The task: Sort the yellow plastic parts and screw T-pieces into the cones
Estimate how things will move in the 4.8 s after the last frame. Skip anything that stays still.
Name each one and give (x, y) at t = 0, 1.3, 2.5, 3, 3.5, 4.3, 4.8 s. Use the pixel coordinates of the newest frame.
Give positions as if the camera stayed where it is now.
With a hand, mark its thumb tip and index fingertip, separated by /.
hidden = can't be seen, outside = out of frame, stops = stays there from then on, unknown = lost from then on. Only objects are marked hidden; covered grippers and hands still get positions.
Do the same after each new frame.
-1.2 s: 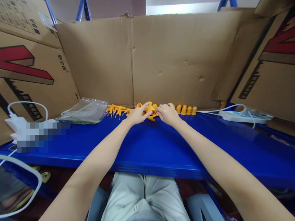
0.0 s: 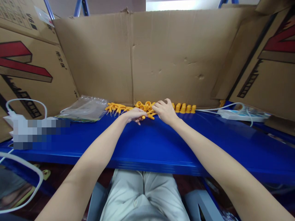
yellow T-handle corkscrew: (144, 115) (145, 111) (139, 110) (135, 102) (121, 98) (116, 107) (116, 107)
yellow plastic cone: (155, 111) (157, 109) (172, 108) (181, 111) (175, 111) stops
yellow plastic cone: hidden hidden (159, 112) (159, 112) (159, 112) (159, 114) (163, 116)
left hand: (150, 117)/(145, 117) (147, 113)/(147, 110) (136, 112)/(139, 109) (137, 107)/(139, 103) (122, 108)/(124, 100) (119, 112)/(121, 108) (120, 111)/(121, 107)
right hand: (156, 109)/(153, 111) (158, 110)/(156, 108) (170, 109)/(170, 107) (178, 116)/(181, 115) (175, 116)/(174, 117) (158, 118)/(156, 115) (165, 118)/(162, 115)

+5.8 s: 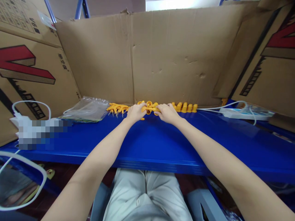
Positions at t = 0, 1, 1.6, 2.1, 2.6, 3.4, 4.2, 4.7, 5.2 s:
yellow T-handle corkscrew: (145, 107) (145, 109) (145, 109) (145, 109) (142, 108) (121, 100) (118, 103) (116, 104) hidden
yellow plastic cone: (156, 109) (156, 110) (156, 110) (156, 110) (162, 107) (182, 110) (179, 109) stops
yellow T-handle corkscrew: hidden hidden hidden hidden hidden hidden hidden (151, 109) (149, 102)
yellow plastic cone: hidden hidden hidden hidden hidden hidden hidden (161, 109) (160, 94)
left hand: (146, 110)/(146, 106) (146, 111)/(147, 107) (146, 111)/(147, 107) (145, 111)/(147, 107) (141, 109)/(141, 105) (133, 102)/(124, 95) unknown
right hand: (155, 111)/(156, 111) (156, 112)/(155, 110) (156, 113)/(154, 111) (156, 112)/(153, 111) (162, 108)/(160, 106) (181, 113)/(182, 110) (159, 111)/(154, 110) (161, 113)/(163, 108) (159, 95)/(159, 92)

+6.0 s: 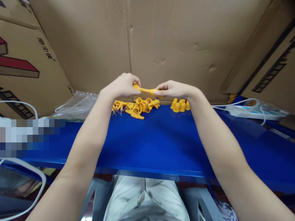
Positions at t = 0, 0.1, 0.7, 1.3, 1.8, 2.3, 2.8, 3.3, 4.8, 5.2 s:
yellow T-handle corkscrew: (139, 88) (140, 90) (140, 92) (128, 92) (114, 97) (116, 98) (115, 99) hidden hidden hidden
yellow plastic cone: (156, 92) (158, 93) (159, 94) (183, 94) (194, 107) (189, 106) stops
left hand: (137, 91)/(140, 88) (139, 93)/(140, 90) (139, 97)/(139, 95) (124, 95)/(128, 93) (112, 102)/(115, 100) (116, 105)/(119, 99) (127, 103)/(128, 103) (143, 112)/(136, 112) (144, 104)/(145, 103) (141, 105)/(143, 98)
right hand: (152, 94)/(153, 96) (152, 97)/(154, 94) (155, 100)/(155, 95) (180, 99)/(182, 97) (193, 107)/(197, 109) (187, 107)/(190, 108) (184, 103)/(187, 101) (161, 106)/(161, 105) (157, 107)/(154, 100) (157, 107)/(154, 103)

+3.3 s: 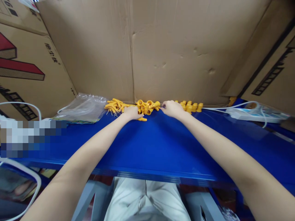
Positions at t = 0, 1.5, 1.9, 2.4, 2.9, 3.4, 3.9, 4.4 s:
yellow T-handle corkscrew: hidden (145, 102) (143, 102) (141, 111) (143, 110) (144, 110) (127, 97) (114, 97)
yellow plastic cone: hidden (156, 106) (156, 107) (156, 108) (156, 110) (158, 111) (162, 110) (162, 111)
left hand: (144, 115)/(137, 114) (146, 106)/(146, 105) (142, 107)/(144, 101) (145, 113)/(145, 110) (144, 114)/(145, 109) (143, 113)/(143, 107) (127, 100)/(130, 97) (118, 104)/(119, 97)
right hand: (161, 108)/(162, 108) (158, 109)/(155, 103) (158, 109)/(155, 105) (162, 108)/(156, 106) (156, 113)/(155, 111) (161, 111)/(158, 109) (162, 111)/(161, 109) (161, 113)/(161, 112)

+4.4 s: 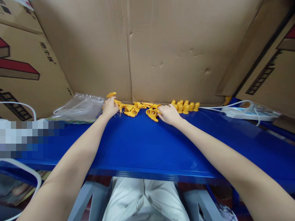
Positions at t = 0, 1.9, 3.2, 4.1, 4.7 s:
yellow T-handle corkscrew: (112, 97) (116, 102) hidden hidden hidden
yellow plastic cone: (159, 110) (193, 109) hidden hidden (191, 109)
yellow T-handle corkscrew: hidden (153, 117) (150, 105) (145, 111) (123, 99)
yellow plastic cone: hidden (163, 112) (161, 107) (159, 107) (200, 109)
left hand: (116, 104)/(116, 97) (126, 108)/(129, 107) (152, 110)/(152, 105) (148, 113)/(146, 116) (121, 103)/(123, 102)
right hand: (159, 113)/(159, 111) (194, 109)/(195, 106) (162, 109)/(161, 107) (163, 106)/(158, 106) (197, 107)/(199, 108)

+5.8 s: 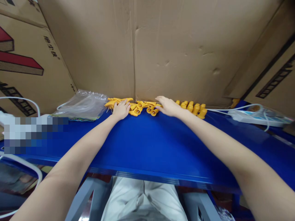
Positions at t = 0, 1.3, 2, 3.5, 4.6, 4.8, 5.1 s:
yellow T-handle corkscrew: hidden (139, 108) (140, 109) (134, 95) (122, 100) (122, 100) (124, 101)
yellow plastic cone: hidden (149, 110) (149, 110) (184, 101) (191, 112) (192, 113) (195, 115)
left hand: (129, 105)/(130, 103) (139, 110)/(142, 106) (140, 111)/(139, 108) (135, 99)/(134, 103) (126, 103)/(126, 100) (126, 102)/(126, 100) (130, 101)/(132, 97)
right hand: (156, 106)/(154, 99) (150, 115)/(145, 113) (151, 112)/(148, 110) (178, 102)/(181, 101) unknown

